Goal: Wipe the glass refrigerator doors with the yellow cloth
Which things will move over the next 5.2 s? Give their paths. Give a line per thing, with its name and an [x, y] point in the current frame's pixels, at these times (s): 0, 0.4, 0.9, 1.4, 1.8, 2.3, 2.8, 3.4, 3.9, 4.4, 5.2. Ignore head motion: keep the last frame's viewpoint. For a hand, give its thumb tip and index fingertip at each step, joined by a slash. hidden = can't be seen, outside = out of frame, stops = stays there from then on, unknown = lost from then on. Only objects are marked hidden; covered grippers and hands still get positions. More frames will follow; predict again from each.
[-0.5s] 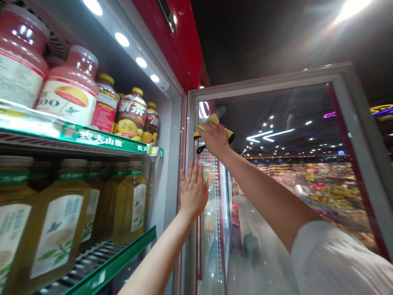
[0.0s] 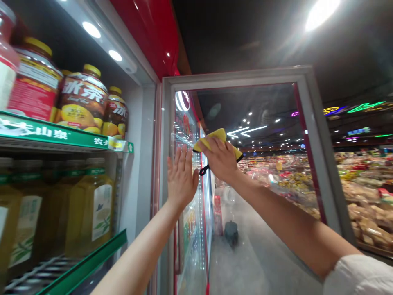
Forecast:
yellow cleaning cloth: [217, 143] [267, 144] [285, 130] [246, 112] [242, 107] [188, 101] [187, 104] [181, 110] [178, 143] [178, 104] [205, 135]
left hand: [196, 170]/[191, 149] [206, 174]/[204, 152] [228, 173]/[230, 151] [225, 159]/[226, 139] [203, 165]/[203, 146] [192, 175]/[192, 157] [191, 182]/[193, 163] [189, 184]/[191, 167] [179, 191]/[178, 171] [176, 188]/[180, 169] [184, 194]/[186, 171]
right hand: [211, 147]/[202, 137] [251, 145]/[248, 131] [275, 134]/[270, 121] [240, 120]/[232, 109] [230, 106]/[227, 96] [178, 102]/[172, 102] [178, 110]/[171, 110] [167, 111]/[162, 111] [167, 152]/[159, 149] [166, 105]/[159, 103] [201, 146]/[190, 140]

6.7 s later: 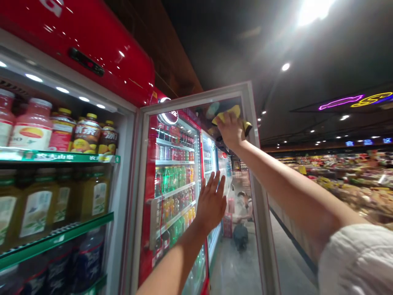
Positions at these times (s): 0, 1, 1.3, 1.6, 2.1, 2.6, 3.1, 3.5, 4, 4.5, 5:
yellow cleaning cloth: [231, 121] [255, 91] [251, 81] [229, 31] outside hidden outside outside outside outside [56, 91]
red-framed glass refrigerator door: [200, 205] [198, 219] [202, 236] [206, 229] outside outside outside [6, 223] stops
left hand: [222, 196]/[225, 175] [254, 233]/[254, 197] [260, 231]/[266, 182] [265, 224]/[263, 148] unknown
right hand: [219, 127]/[214, 121] [252, 100]/[244, 84] [247, 87]/[242, 58] [212, 14]/outside unknown

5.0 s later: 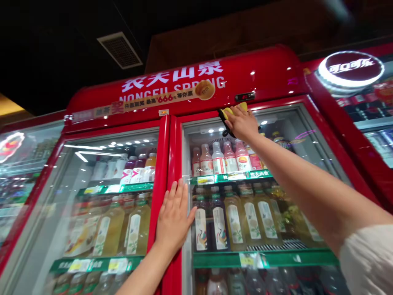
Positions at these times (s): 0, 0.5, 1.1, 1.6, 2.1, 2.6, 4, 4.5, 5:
yellow cleaning cloth: [238, 116] [291, 115] [201, 126] [190, 126] [255, 128] [211, 137] [308, 93] [326, 114] [359, 157]
left hand: [193, 206]/[187, 185] [192, 158]/[187, 143] [186, 157]/[181, 144] [177, 159]/[177, 142] [176, 159]/[181, 143] [189, 155]/[191, 142] [277, 141]/[272, 130] [279, 142]/[276, 126] [296, 167]/[293, 145]
right hand: [226, 121]/[224, 112] [275, 111]/[276, 110] [193, 131]/[183, 125] [180, 131]/[174, 123] [243, 131]/[236, 122] [205, 147]/[196, 140] [300, 102]/[287, 95] [319, 123]/[302, 117] [351, 172]/[328, 159]

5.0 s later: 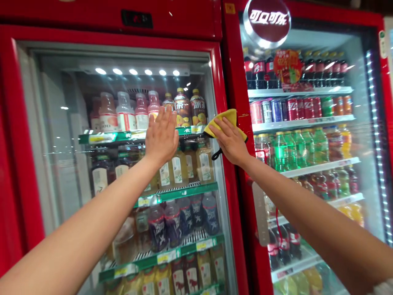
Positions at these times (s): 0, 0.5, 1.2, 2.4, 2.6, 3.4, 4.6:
yellow cleaning cloth: [225, 126] [223, 154] [193, 77] [148, 112] [120, 122] [91, 126] [53, 149]
left hand: [177, 133]/[177, 110] [173, 148]/[174, 125] [155, 139]/[158, 121] [81, 172]/[85, 150] [75, 175]/[81, 153] [29, 181]/[6, 154] [1, 187]/outside
right hand: [217, 138]/[207, 126] [215, 166]/[202, 156] [180, 91]/[170, 78] [137, 128]/[125, 117] [109, 138]/[97, 126] [79, 139]/[66, 132] [33, 168]/[16, 157]

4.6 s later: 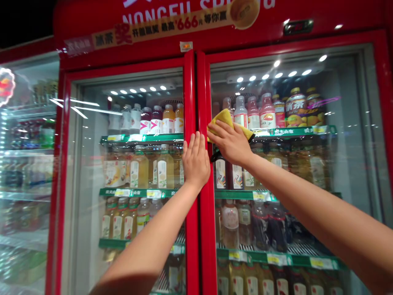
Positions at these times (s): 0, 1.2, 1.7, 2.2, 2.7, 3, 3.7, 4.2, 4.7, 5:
yellow cleaning cloth: [228, 129] [265, 187] [251, 144] [230, 92] [211, 60] [212, 84] [229, 99] [239, 71] [245, 81] [275, 66]
left hand: [205, 152]/[205, 133] [205, 154]/[208, 134] [203, 154]/[206, 134] [201, 150]/[203, 130] [201, 144]/[207, 126] [204, 141]/[202, 121] [211, 102]/[206, 88] [214, 104]/[206, 89] [217, 107]/[216, 91] [226, 109]/[227, 92]
right hand: [216, 142]/[205, 133] [249, 195]/[239, 179] [241, 149]/[229, 135] [222, 94]/[211, 87] [199, 62]/[190, 57] [205, 95]/[191, 87] [217, 108]/[207, 100] [224, 73]/[218, 66] [238, 85]/[227, 79] [255, 74]/[251, 60]

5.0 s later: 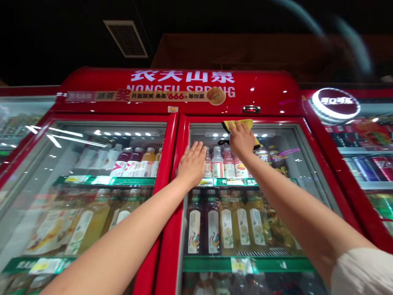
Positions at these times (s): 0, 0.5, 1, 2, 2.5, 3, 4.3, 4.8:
yellow cleaning cloth: [241, 132] [260, 135] [278, 136] [300, 137] [306, 127] [326, 161] [289, 147] [287, 149]
left hand: [202, 162]/[204, 148] [225, 158]/[225, 144] [246, 157]/[247, 142] [278, 160]/[276, 145] [296, 166]/[294, 150] [303, 170]/[301, 153] [255, 173]/[254, 156] [237, 176]/[237, 160]
right hand: [227, 136]/[224, 126] [247, 140]/[241, 129] [266, 140]/[261, 128] [289, 138]/[282, 126] [297, 129]/[290, 119] [318, 166]/[306, 152] [275, 150]/[268, 139] [274, 151]/[266, 142]

